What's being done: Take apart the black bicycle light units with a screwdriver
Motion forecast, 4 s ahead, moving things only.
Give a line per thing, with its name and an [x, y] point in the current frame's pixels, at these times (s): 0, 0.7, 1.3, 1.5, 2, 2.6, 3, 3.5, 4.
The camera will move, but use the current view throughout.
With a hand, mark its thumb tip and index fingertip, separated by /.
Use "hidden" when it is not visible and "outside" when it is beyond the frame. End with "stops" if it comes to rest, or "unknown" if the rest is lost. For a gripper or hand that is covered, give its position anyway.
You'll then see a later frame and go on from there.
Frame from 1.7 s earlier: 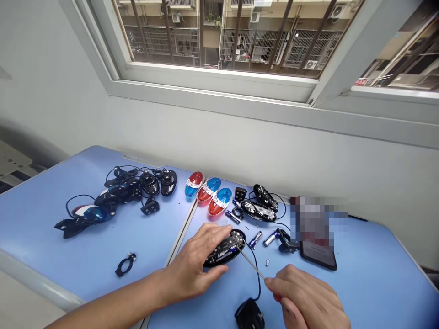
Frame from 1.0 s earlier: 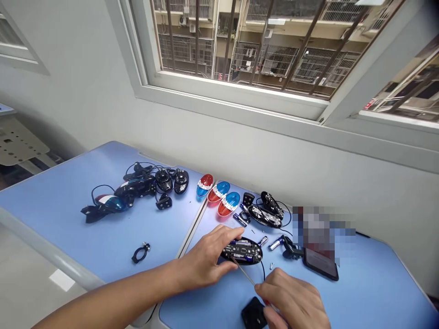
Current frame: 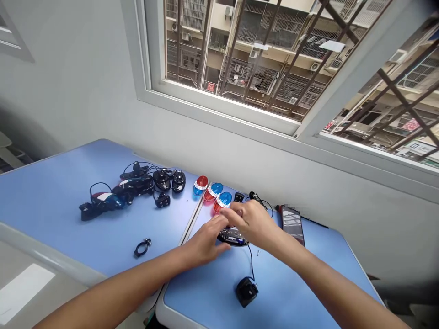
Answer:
black oval bicycle light unit: [233, 236] [231, 232] [233, 234] [232, 234] [230, 234] [227, 243] [222, 233] [222, 239] [225, 234]
small screwdriver: hidden [256, 267] [253, 254] [255, 244] [251, 240] [217, 217] [244, 232] [234, 227] [235, 212]
right hand: [220, 208]/[238, 227] [252, 274]/[251, 272] [242, 252]/[246, 258] [242, 242]/[248, 249] [234, 244]/[243, 245] [198, 224]/[217, 224] [222, 231]/[235, 237] [217, 223]/[231, 233] [219, 204]/[233, 223]

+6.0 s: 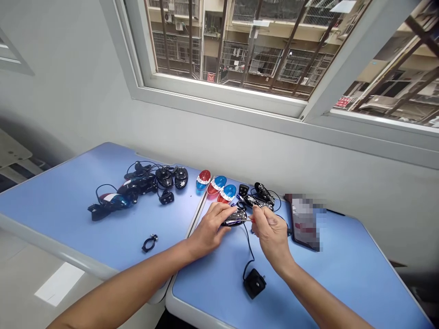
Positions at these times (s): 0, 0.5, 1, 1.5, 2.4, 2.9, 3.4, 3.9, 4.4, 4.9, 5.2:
black oval bicycle light unit: [234, 218] [231, 213] [228, 213] [224, 220] [226, 224] [221, 226] [221, 224] [222, 227] [223, 227] [221, 219] [221, 220]
small screwdriver: [252, 220] [250, 232] [245, 231] [243, 231] [253, 232] [246, 242] [244, 233] [248, 229] [257, 217] [234, 229] [230, 227]
blue and silver battery: [235, 222] hidden hidden hidden [225, 228] hidden hidden hidden hidden hidden hidden
blue and silver battery: hidden [233, 210] [231, 209] [231, 214] [230, 221] hidden hidden hidden hidden [228, 221] [238, 223]
left hand: [230, 224]/[242, 207] [229, 222]/[235, 200] [231, 223]/[229, 192] [234, 234]/[228, 192] [224, 222]/[232, 198] [222, 233]/[236, 201] [221, 229]/[234, 199] [225, 232]/[237, 202] [227, 236]/[239, 203] [233, 236]/[232, 196] [230, 231]/[233, 198]
right hand: [255, 205]/[256, 225] [253, 229]/[243, 232] [234, 224]/[231, 216] [234, 223]/[230, 223] [254, 234]/[245, 232] [250, 239]/[238, 240] [246, 242]/[235, 239] [254, 227]/[243, 230] [265, 202]/[256, 216] [225, 225]/[226, 224] [224, 223]/[227, 227]

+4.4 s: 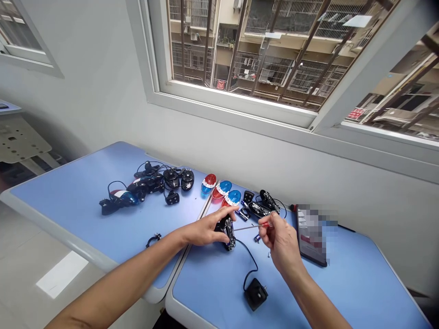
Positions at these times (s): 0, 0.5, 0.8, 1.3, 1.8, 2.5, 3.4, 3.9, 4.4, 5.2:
black oval bicycle light unit: [226, 232] [224, 224] [224, 225] [225, 225] [233, 227] [231, 224] [226, 221] [228, 221] [228, 225] [230, 229]
small screwdriver: [261, 225] [237, 235] [233, 233] [240, 238] [241, 237] [243, 236] [249, 230] hidden hidden [240, 238]
blue and silver battery: hidden hidden hidden hidden hidden hidden [230, 220] [232, 219] [234, 224] [236, 229]
blue and silver battery: hidden [231, 226] [242, 230] [257, 234] [270, 238] hidden hidden hidden hidden hidden
left hand: [229, 242]/[243, 209] [235, 242]/[237, 201] [232, 236]/[237, 204] [233, 240]/[238, 203] [230, 231]/[235, 198] [233, 216]/[235, 196] [233, 213]/[226, 195] [232, 211]/[224, 194] [232, 216]/[228, 198] [233, 221]/[237, 208]
right hand: [270, 210]/[260, 224] [228, 230]/[229, 229] [227, 229]/[230, 232] [236, 231]/[235, 235] [271, 229]/[271, 237] [235, 236]/[236, 235] [241, 222]/[232, 222] [236, 224]/[237, 236] [235, 235]/[236, 226] [235, 240]/[232, 224]

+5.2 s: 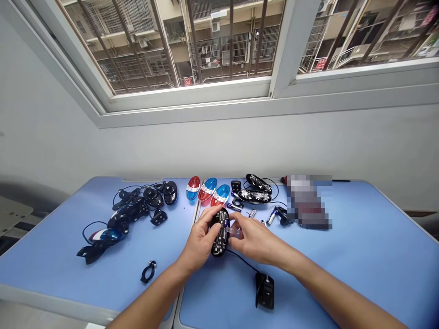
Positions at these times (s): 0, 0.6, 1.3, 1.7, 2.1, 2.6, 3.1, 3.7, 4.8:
black oval bicycle light unit: [220, 231] [217, 233] [218, 235] [220, 236] [220, 234] [218, 235] [223, 242] [208, 227] [210, 223]
small screwdriver: [235, 235] [231, 239] [232, 238] [226, 248] [236, 233] [229, 245] [236, 240] [246, 228] [241, 236]
blue and silver battery: [227, 228] [223, 229] hidden hidden hidden [223, 231] [218, 228] [212, 225] [216, 222]
left hand: [221, 222]/[223, 206] [220, 222]/[222, 206] [221, 224]/[224, 207] [223, 226]/[227, 209] [221, 224]/[223, 206] [220, 223]/[223, 207] [224, 227]/[227, 209] [212, 215]/[211, 199] [215, 216]/[207, 197]
right hand: [230, 239]/[224, 223] [230, 237]/[229, 237] [229, 239]/[230, 242] [230, 244]/[228, 245] [234, 231]/[232, 233] [231, 240]/[232, 244] [233, 235]/[232, 241] [252, 210]/[240, 226] [248, 230]/[239, 240]

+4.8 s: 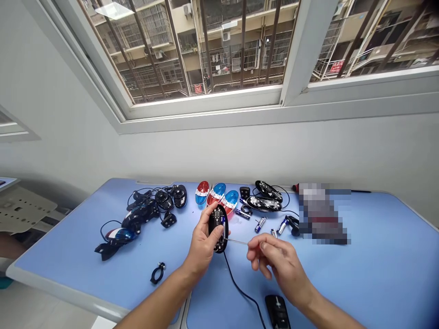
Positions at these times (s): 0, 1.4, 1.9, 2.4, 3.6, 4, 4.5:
black oval bicycle light unit: [219, 228] [221, 230] [223, 230] [228, 238] [224, 233] [229, 233] [226, 223]
small screwdriver: [250, 244] [258, 238] [258, 239] [254, 250] [268, 213] [282, 205] [368, 242]
blue and silver battery: [224, 228] [226, 229] [228, 226] hidden hidden [276, 241] [276, 241]
left hand: [224, 221]/[216, 202] [227, 222]/[219, 202] [230, 224]/[223, 205] [236, 227]/[227, 211] [236, 248]/[231, 209] [228, 242]/[234, 210] unknown
right hand: [257, 238]/[248, 247] [265, 231]/[259, 240] [261, 234]/[256, 244] [248, 242]/[243, 237] [270, 223]/[261, 227] [279, 213]/[273, 215] [350, 240]/[342, 239]

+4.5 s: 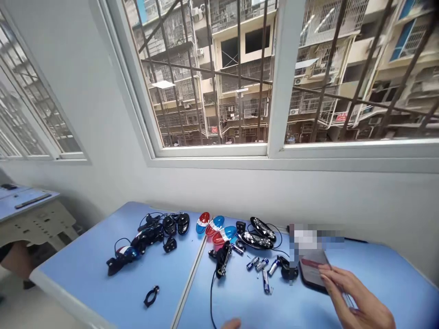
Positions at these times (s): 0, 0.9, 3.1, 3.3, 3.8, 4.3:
small screwdriver: [336, 285] [330, 291] [347, 294] [313, 275] [317, 276] [315, 278]
black ring clamp: [151, 296] hidden hidden [250, 277] [240, 260] [241, 271]
right hand: [322, 282]/[316, 280] [320, 285]/[313, 282] [322, 277]/[313, 278] [310, 277]/[303, 275] [312, 281]/[306, 281] [311, 284]/[306, 284]

